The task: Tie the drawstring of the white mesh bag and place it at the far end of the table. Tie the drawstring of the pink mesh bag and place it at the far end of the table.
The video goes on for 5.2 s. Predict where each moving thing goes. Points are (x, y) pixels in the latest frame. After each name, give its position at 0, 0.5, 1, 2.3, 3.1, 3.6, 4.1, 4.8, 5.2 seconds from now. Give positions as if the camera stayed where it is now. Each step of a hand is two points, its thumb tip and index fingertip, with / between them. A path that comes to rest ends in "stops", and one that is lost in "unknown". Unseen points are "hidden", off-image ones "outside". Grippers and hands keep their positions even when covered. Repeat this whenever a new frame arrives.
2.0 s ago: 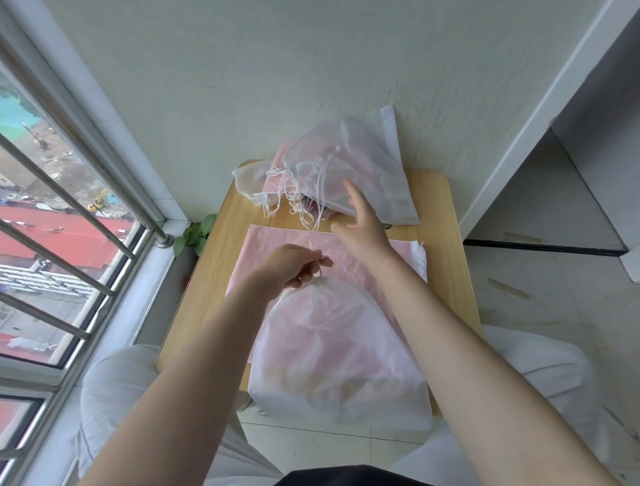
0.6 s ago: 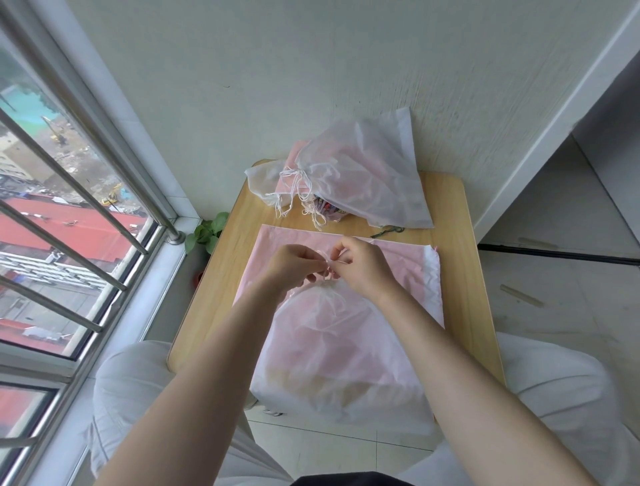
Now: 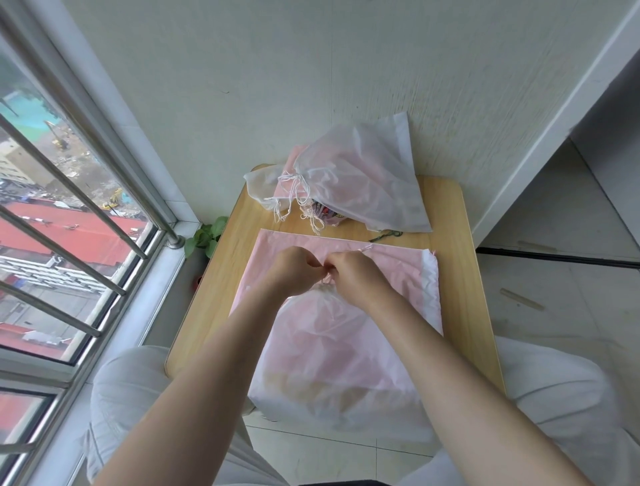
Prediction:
white mesh drawstring bag: (337, 361) (335, 361) (338, 363) (343, 359) (356, 135) (361, 146) (365, 160) stops
pink drawstring bag: (337, 299) (337, 299) (337, 299) (337, 299) (337, 299) (337, 299) (347, 306) (339, 343) (340, 351)
left hand: (324, 269)/(316, 280) (322, 275)/(321, 273) (329, 278)/(321, 276) (339, 285)/(335, 268) (294, 162)/(296, 178) (292, 171)/(275, 155) (348, 300)/(329, 251) (331, 266)/(316, 264) (305, 282)/(300, 292)
right hand: (332, 270)/(326, 268) (331, 276)/(324, 280) (327, 275)/(323, 277) (345, 254)/(346, 255) (362, 160)/(362, 136) (373, 168)/(379, 156) (400, 276)/(406, 258) (368, 263)/(357, 253) (343, 246)/(334, 220)

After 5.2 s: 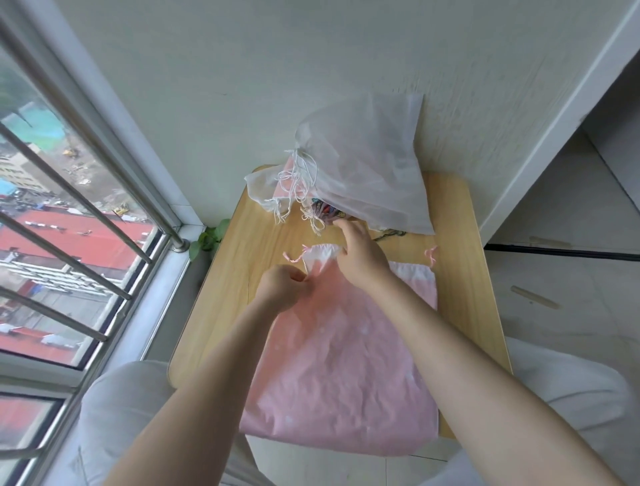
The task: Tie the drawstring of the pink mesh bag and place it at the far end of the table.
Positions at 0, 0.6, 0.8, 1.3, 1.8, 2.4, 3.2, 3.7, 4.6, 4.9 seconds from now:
pink drawstring bag: (342, 356) (334, 356) (333, 351) (335, 344) (343, 345) (360, 359) (363, 363) (370, 367) (336, 359) (332, 356)
left hand: (307, 284)/(302, 294) (288, 233)/(301, 249) (279, 224)/(284, 233) (319, 266)/(310, 270) (343, 290)/(311, 279) (244, 275)/(240, 291) (224, 270)/(223, 291) (271, 261)/(247, 274) (283, 264)/(270, 288) (271, 281)/(264, 289)
right hand: (345, 246)/(335, 220) (314, 255)/(310, 253) (310, 259)/(306, 262) (361, 253)/(353, 249) (396, 266)/(397, 283) (436, 231)/(427, 242) (441, 239)/(438, 251) (423, 250)/(422, 265) (383, 260)/(406, 273) (408, 261)/(404, 268)

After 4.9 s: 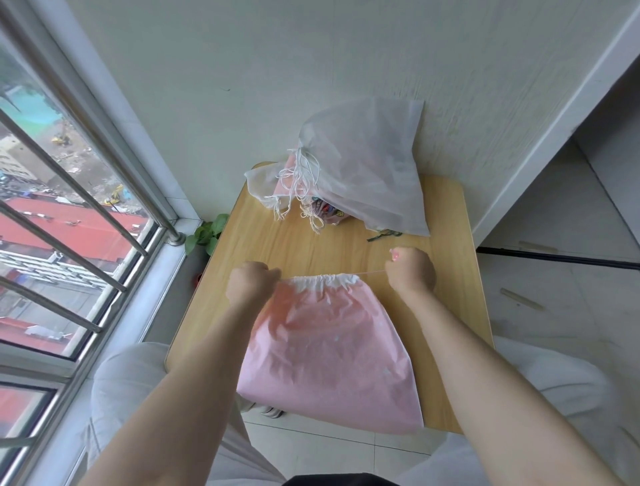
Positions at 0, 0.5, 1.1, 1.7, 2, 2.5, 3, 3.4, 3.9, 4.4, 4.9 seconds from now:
pink drawstring bag: (328, 351) (317, 361) (314, 359) (319, 360) (323, 362) (325, 357) (318, 356) (318, 357) (325, 359) stops
left hand: (269, 277)/(262, 284) (273, 260)/(266, 269) (290, 239)/(278, 212) (318, 260)/(323, 270) (336, 276)/(340, 286) (324, 265)/(327, 270) (317, 271)/(326, 270) (313, 271)/(320, 266) (319, 270)/(324, 264) (321, 270)/(323, 265) (316, 271)/(318, 268)
right hand: (403, 261)/(400, 268) (378, 244)/(383, 245) (327, 275)/(324, 282) (329, 257)/(325, 263) (319, 239)/(318, 246) (325, 281)/(328, 289) (331, 274)/(324, 266) (318, 280)/(315, 270) (315, 280)/(309, 280) (331, 275)/(326, 273) (371, 222)/(370, 229)

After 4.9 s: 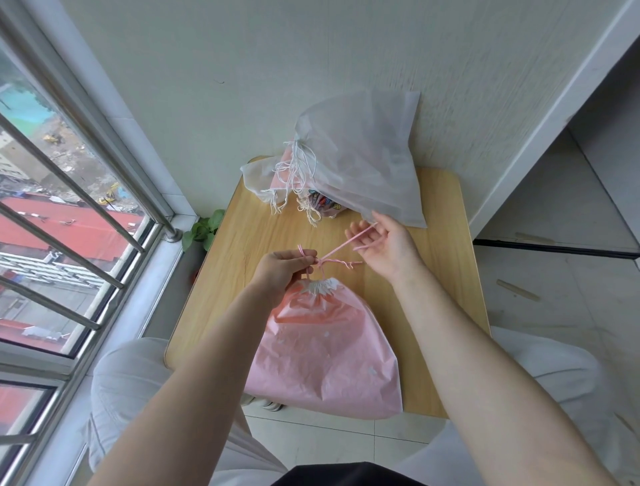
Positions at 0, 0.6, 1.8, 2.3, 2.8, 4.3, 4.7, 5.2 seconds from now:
pink drawstring bag: (323, 351) (322, 350) (343, 353) (337, 350) (337, 352) (335, 350) stops
left hand: (314, 263)/(316, 261) (293, 273)/(292, 279) (327, 248)/(333, 260) (325, 246)/(331, 259) (322, 256)/(330, 268) (327, 268)/(324, 273) (322, 266)/(323, 266) (329, 262)/(328, 262)
right hand: (368, 213)/(367, 220) (328, 270)/(349, 274) (330, 248)/(351, 260) (333, 245)/(334, 254) (331, 252)/(320, 244) (335, 260)/(329, 259) (332, 264)/(328, 272) (337, 266)/(331, 270)

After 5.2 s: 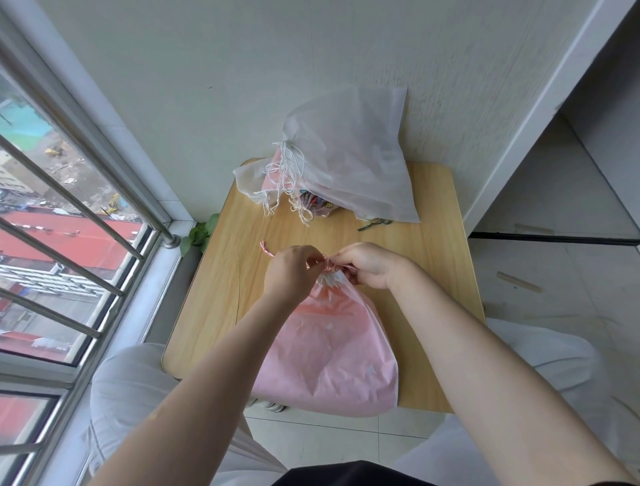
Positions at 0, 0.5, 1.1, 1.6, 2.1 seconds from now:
pink drawstring bag: (327, 346) (323, 343) (319, 345) (324, 345) (327, 268)
left hand: (321, 260)/(320, 260) (321, 257)/(317, 261) (296, 265)/(289, 272) (322, 263)/(307, 249) (295, 186)/(284, 189)
right hand: (330, 264)/(324, 268) (323, 257)/(326, 258) (331, 256)/(358, 264) (334, 221)/(356, 236) (359, 186)/(355, 179)

